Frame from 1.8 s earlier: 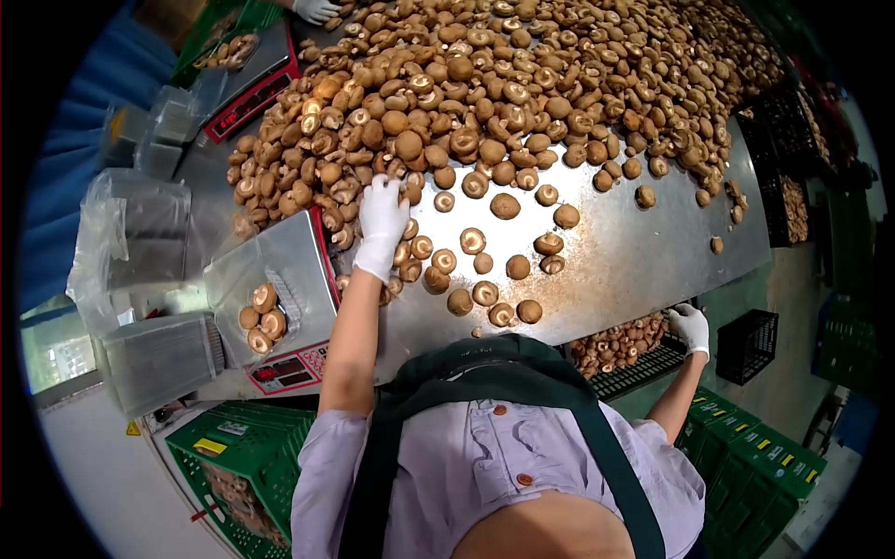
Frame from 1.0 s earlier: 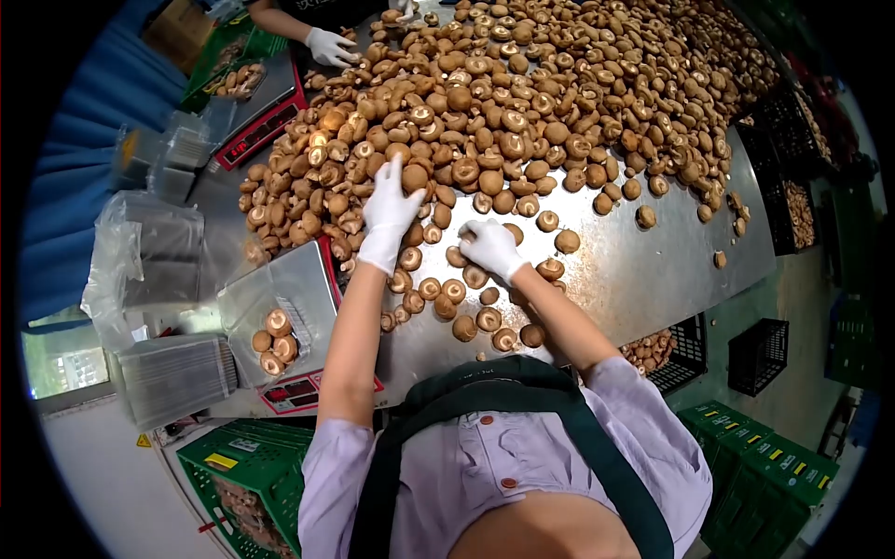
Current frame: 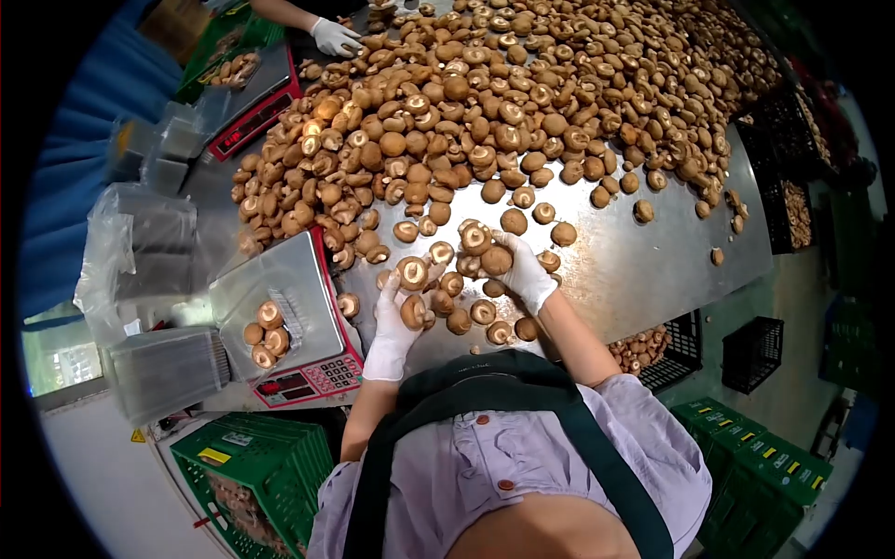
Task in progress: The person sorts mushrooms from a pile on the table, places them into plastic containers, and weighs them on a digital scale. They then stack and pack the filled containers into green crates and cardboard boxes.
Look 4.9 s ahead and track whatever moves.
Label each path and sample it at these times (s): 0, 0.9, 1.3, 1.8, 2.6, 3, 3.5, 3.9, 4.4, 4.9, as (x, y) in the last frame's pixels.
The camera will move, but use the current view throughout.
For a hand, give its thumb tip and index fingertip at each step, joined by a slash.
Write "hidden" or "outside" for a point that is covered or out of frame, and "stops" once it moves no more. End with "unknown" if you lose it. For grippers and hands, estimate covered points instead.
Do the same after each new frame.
handful of brown mushrooms: (413, 291) (440, 299) (265, 332) (268, 319) (258, 342) stops
few brown mushrooms: (484, 252) (471, 261) (631, 298) hidden hidden hidden hidden hidden hidden hidden
handful of brown mushrooms: hidden hidden hidden hidden (416, 181) (397, 312) (445, 321) (433, 326) (464, 317) (452, 313)
left hand: (393, 271)/(427, 262) (394, 275)/(439, 262) (245, 323)/(252, 305) (261, 308)/(238, 298) (427, 199)/(420, 180) (394, 315)/(396, 291) (437, 298)/(452, 293) (414, 288)/(453, 283) (440, 277)/(475, 277) (409, 287)/(464, 282)
right hand: (497, 232)/(475, 233) (482, 253)/(463, 240) (639, 280)/(631, 290) (584, 251)/(583, 248) (504, 242)/(509, 226) (447, 235)/(456, 207) (458, 214)/(455, 201) (446, 232)/(435, 224) (481, 271)/(462, 243) (507, 187)/(512, 172)

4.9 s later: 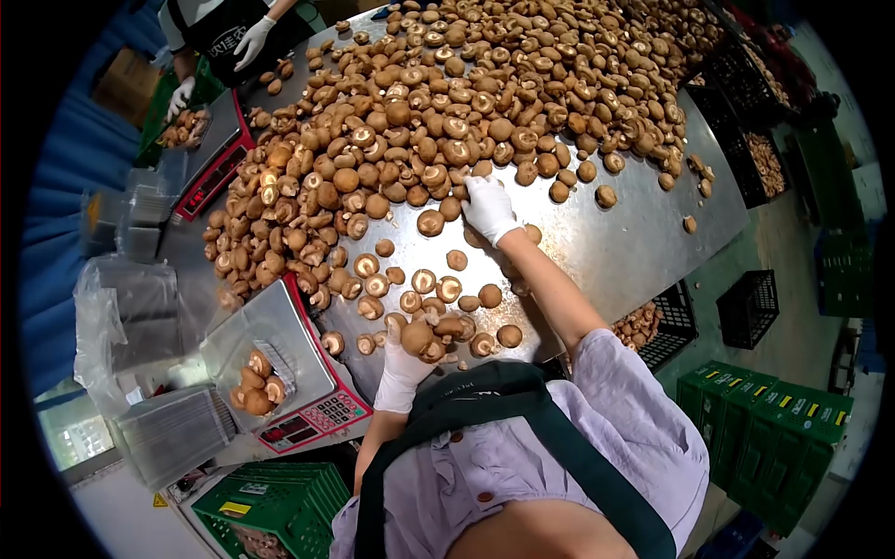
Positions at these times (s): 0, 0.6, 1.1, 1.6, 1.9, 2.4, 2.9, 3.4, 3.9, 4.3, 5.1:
handful of brown mushrooms: (428, 335) (438, 338) (230, 395) (232, 372) (232, 368) (236, 388) stops
brown mushroom: hidden hidden hidden hidden hidden hidden hidden (506, 152) (556, 198) hidden hidden
left hand: (382, 318)/(435, 303) (414, 321)/(449, 306) (231, 391)/(199, 384) (238, 367)/(209, 358) (238, 363)/(221, 350) (262, 348)/(251, 335) (350, 325)/(343, 310) (411, 321)/(407, 306) (390, 321)/(385, 305) (418, 280)/(417, 260) (372, 300)/(367, 286)
right hand: (463, 201)/(465, 185) (449, 314)/(441, 304) (429, 252)/(433, 228) (422, 287)/(416, 246) (480, 194)/(494, 177) (540, 171)/(533, 175) (501, 157)/(510, 152) (505, 159)/(509, 150) (567, 206)/(564, 205) (673, 312)/(683, 311) (460, 239)/(461, 225)

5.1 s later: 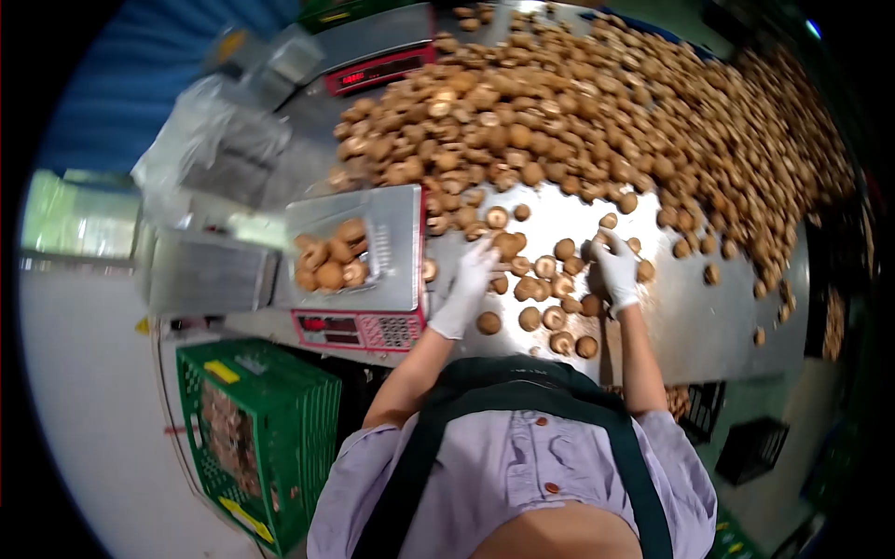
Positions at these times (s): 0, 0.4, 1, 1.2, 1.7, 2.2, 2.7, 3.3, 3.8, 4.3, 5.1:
clear plastic clamshell container: (331, 252) (331, 252) (331, 252) (331, 252) (331, 252) (331, 252) (334, 252) (340, 261) (334, 306) (306, 335) (280, 292)
brown mushroom: hidden hidden (556, 194) (413, 230) (373, 232) (361, 261) (361, 261) hidden hidden hidden hidden
left hand: (496, 250)/(493, 236) (522, 246)/(514, 222) (280, 304)/(280, 291) (281, 288)/(276, 276) (311, 279)/(295, 261) (285, 280)/(274, 265) (264, 267)/(268, 255) (307, 312)/(308, 300) (305, 305)/(289, 289) (281, 330)/(258, 303) (290, 321)/(255, 287)
right hand: (595, 241)/(599, 230) (567, 223)/(575, 209) (541, 194)/(554, 179) (412, 204)/(395, 206) (353, 245)/(359, 211) (399, 216)/(406, 197) (349, 152)/(354, 145) (371, 270)/(377, 267) (381, 272)/(365, 270) (361, 300)/(351, 295) (363, 265)/(361, 267)

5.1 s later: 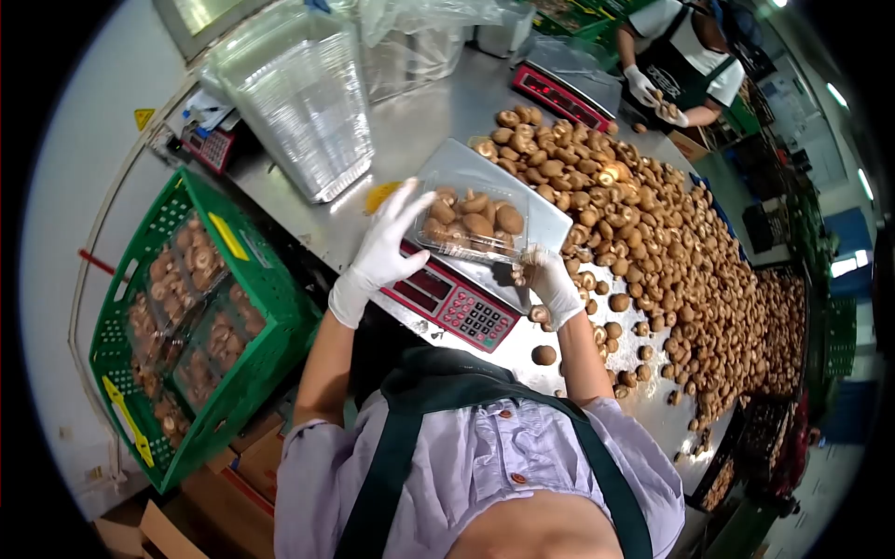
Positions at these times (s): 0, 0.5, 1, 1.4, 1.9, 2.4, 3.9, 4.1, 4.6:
clear plastic clamshell container: (473, 224) (519, 211) (522, 216) (518, 203) (518, 196) stops
left hand: (421, 251)/(430, 192) (494, 249)/(522, 193) (508, 205)/(523, 174) (514, 240)/(529, 215) (500, 227)/(507, 201) (510, 244)/(515, 209) (485, 206)/(488, 171) (403, 158)/(400, 143) (445, 121)/(444, 120)
right hand: (528, 255)/(523, 254) (536, 248)/(548, 233) (533, 246)/(546, 226) (552, 237)/(555, 232) (522, 240)/(521, 243) (523, 239)/(528, 233) (615, 364)/(614, 362) (643, 437)/(651, 440) (606, 266)/(602, 261)

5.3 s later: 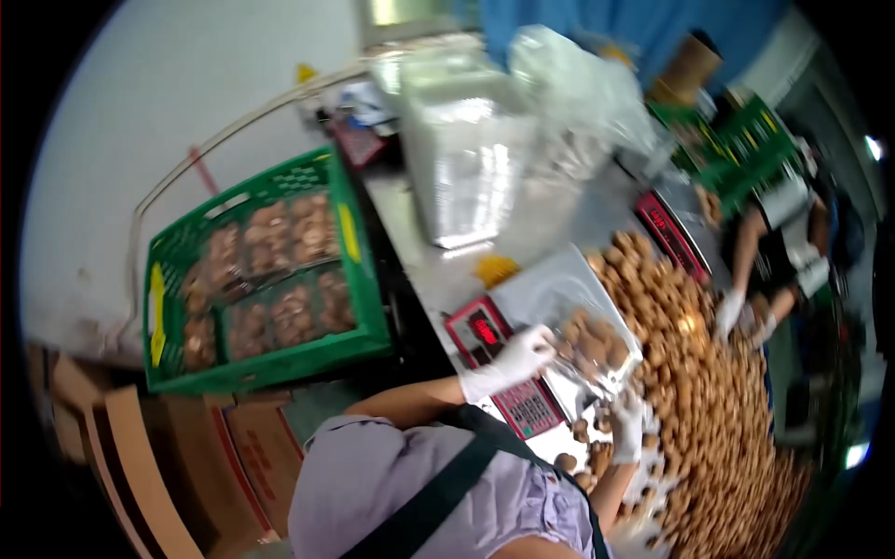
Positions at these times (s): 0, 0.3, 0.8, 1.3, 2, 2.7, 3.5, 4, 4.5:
clear plastic clamshell container: (593, 349) (589, 346) (483, 320) (162, 302) (197, 267) hidden hidden hidden hidden
clear plastic clamshell container: hidden hidden hidden hidden hidden hidden (422, 129) (546, 187) (568, 325)
three brown mushrooms: hidden hidden hidden hidden hidden hidden hidden (613, 473) (633, 486)
left hand: (552, 350)/(552, 345) (551, 350)/(551, 345) (481, 351)/(464, 294) (180, 308)/(177, 282) (211, 221)/(201, 212) (465, 101)/(461, 104) (434, 75)/(427, 78) (588, 317)/(599, 316) (604, 413)/(616, 411)
right hand: (611, 403)/(613, 386) (617, 396)/(620, 390) (527, 382)/(542, 373) (455, 374)/(450, 372) (490, 399)/(486, 396) (552, 465)/(549, 458) (569, 491)/(565, 486) (606, 484)/(615, 481) (641, 495)/(641, 479)

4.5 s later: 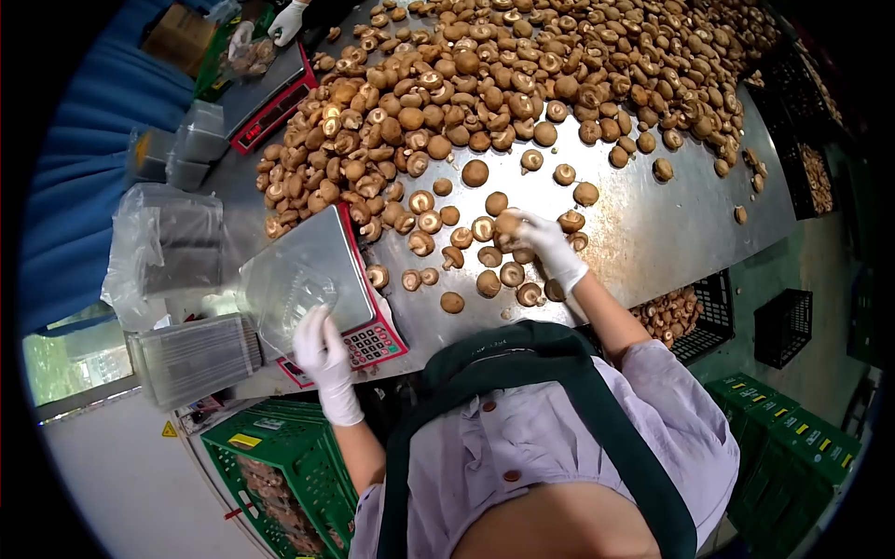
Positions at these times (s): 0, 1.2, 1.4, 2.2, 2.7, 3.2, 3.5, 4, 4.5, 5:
three brown mushrooms: (509, 228) (461, 254) (447, 266) (298, 308) stops
handful of brown mushrooms: hidden hidden hidden hidden (382, 216) (382, 216) (405, 216) (452, 264) (447, 277) (450, 270)
left hand: (326, 320)/(323, 308) (430, 242)/(460, 228) (418, 256)/(455, 246) (352, 257)/(346, 241) (431, 235)/(409, 226) (415, 248)/(390, 228) (418, 229)/(405, 210) (438, 274)/(463, 248) (425, 267)/(458, 268) (434, 260)/(461, 254)
right hand: (516, 229)/(502, 213) (465, 269)/(459, 225) (466, 279)/(454, 246) (434, 199)/(431, 189) (439, 211)/(433, 201) (440, 213)/(437, 200) (424, 210)/(423, 201) (518, 190)/(503, 194) (490, 227)/(485, 220) (511, 180)/(500, 172)

